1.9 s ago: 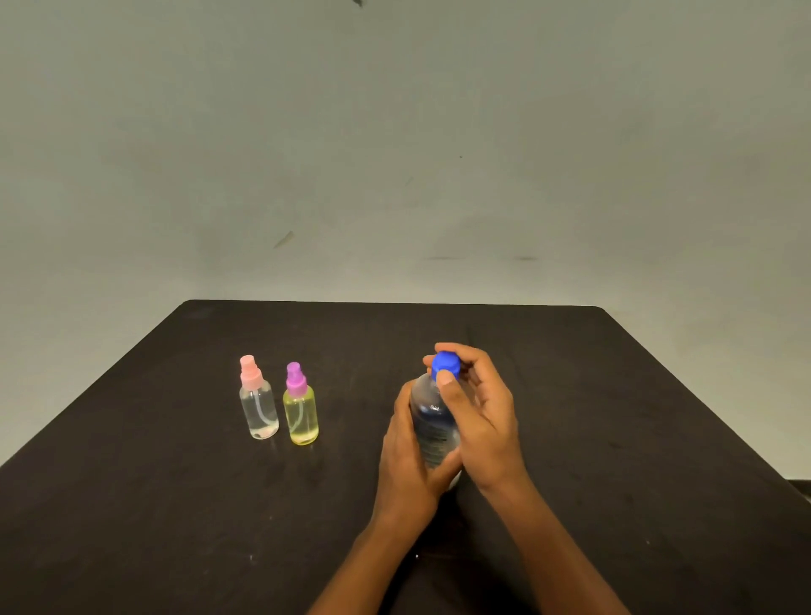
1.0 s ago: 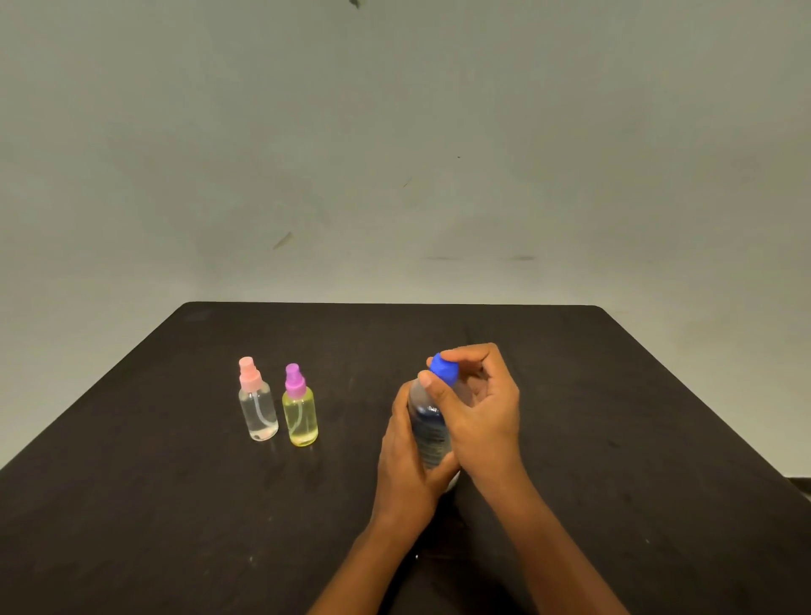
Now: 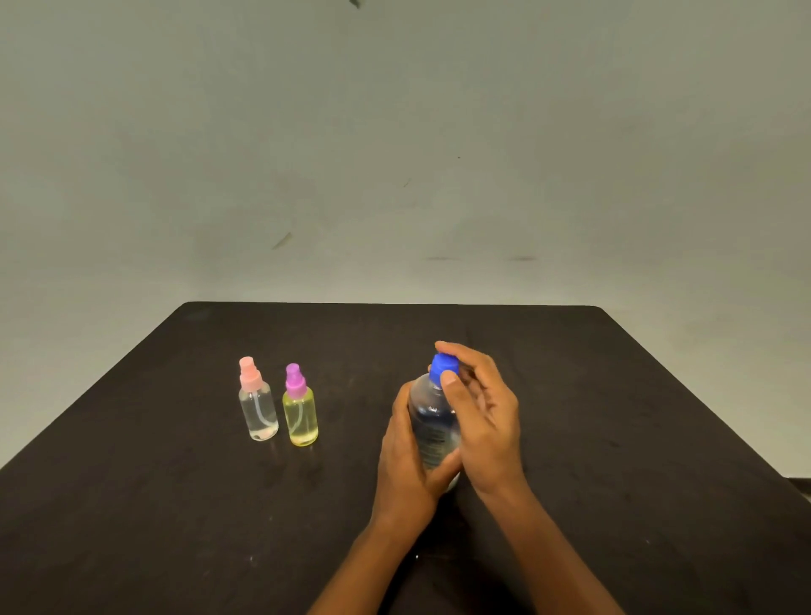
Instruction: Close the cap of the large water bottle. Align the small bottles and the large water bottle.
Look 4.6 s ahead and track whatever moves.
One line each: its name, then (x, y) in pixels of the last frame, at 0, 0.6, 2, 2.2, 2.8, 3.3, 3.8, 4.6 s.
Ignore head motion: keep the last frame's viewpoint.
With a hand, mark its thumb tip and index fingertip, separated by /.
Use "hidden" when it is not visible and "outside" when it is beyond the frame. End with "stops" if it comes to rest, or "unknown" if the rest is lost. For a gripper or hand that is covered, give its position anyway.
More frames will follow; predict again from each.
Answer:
large clear water bottle: (436, 426) (435, 424) (447, 413) (486, 390) (541, 391) stops
blue bottle cap: (445, 368) (444, 367) (456, 363) (505, 328) (558, 334) stops
small yellow spray bottle with purple top: (300, 410) (300, 410) (300, 410) (300, 410) (300, 410) (340, 403) (445, 412) (471, 405)
left hand: (471, 440)/(435, 374) (472, 446)/(433, 375) (472, 452)/(416, 373) (467, 441)/(407, 369) (331, 405)/(274, 387) (355, 410)/(334, 389) (441, 437)/(430, 385) (280, 413)/(250, 390)
right hand: (445, 371)/(445, 341) (421, 371)/(452, 347) (415, 427)/(456, 375) (458, 384)/(503, 346) (510, 376)/(565, 348) (506, 375)/(545, 347) (423, 417)/(428, 399) (457, 391)/(493, 355)

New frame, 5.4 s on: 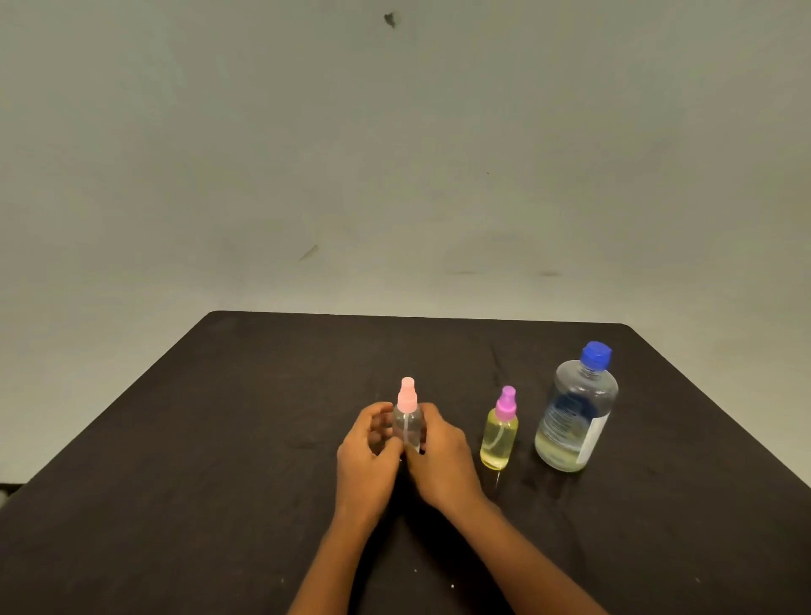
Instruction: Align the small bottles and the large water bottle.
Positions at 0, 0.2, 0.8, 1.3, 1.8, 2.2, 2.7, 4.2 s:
small clear spray bottle with pink top: (408, 420) (407, 409) (398, 340) (393, 305) stops
left hand: (397, 441)/(399, 407) (395, 432)/(407, 405) (389, 355)/(390, 350) (389, 323)/(388, 312) (393, 311)/(387, 302) (394, 324)/(389, 310) (386, 360)/(373, 344) (478, 446)/(495, 419)
right hand: (397, 432)/(404, 415) (398, 420)/(404, 410) (393, 353)/(398, 344) (391, 323)/(397, 312) (399, 314)/(400, 312) (400, 326)/(410, 314) (398, 364)/(410, 345) (494, 444)/(491, 421)

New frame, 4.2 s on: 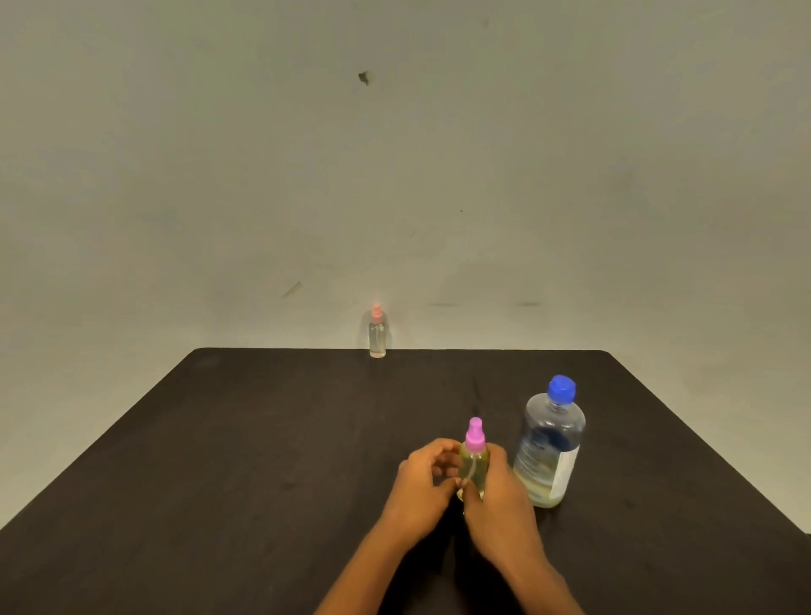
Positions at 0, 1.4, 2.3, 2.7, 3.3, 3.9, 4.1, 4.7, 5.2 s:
large clear water bottle: (549, 448) (549, 448) (549, 448) (549, 448) (549, 448) (547, 442) (531, 430) (477, 365) (454, 331)
blue bottle cap: (561, 389) (561, 389) (561, 389) (561, 389) (561, 389) (558, 387) (539, 376) (478, 323) (452, 298)
small yellow spray bottle with purple top: (473, 464) (413, 334) stops
left hand: (454, 483)/(471, 455) (403, 363)/(413, 337) (402, 379)/(394, 347) (404, 420)/(393, 385) (424, 451)/(413, 423) (523, 457)/(520, 419) (520, 441)/(511, 404) (465, 381)/(458, 368) (453, 340)/(444, 332)
right hand: (469, 481)/(466, 457) (408, 342)/(412, 331) (417, 361)/(437, 344) (428, 404)/(447, 380) (450, 432)/(456, 401) (527, 460)/(575, 423) (516, 443)/(550, 412) (463, 373)/(498, 343) (445, 341)/(472, 315)

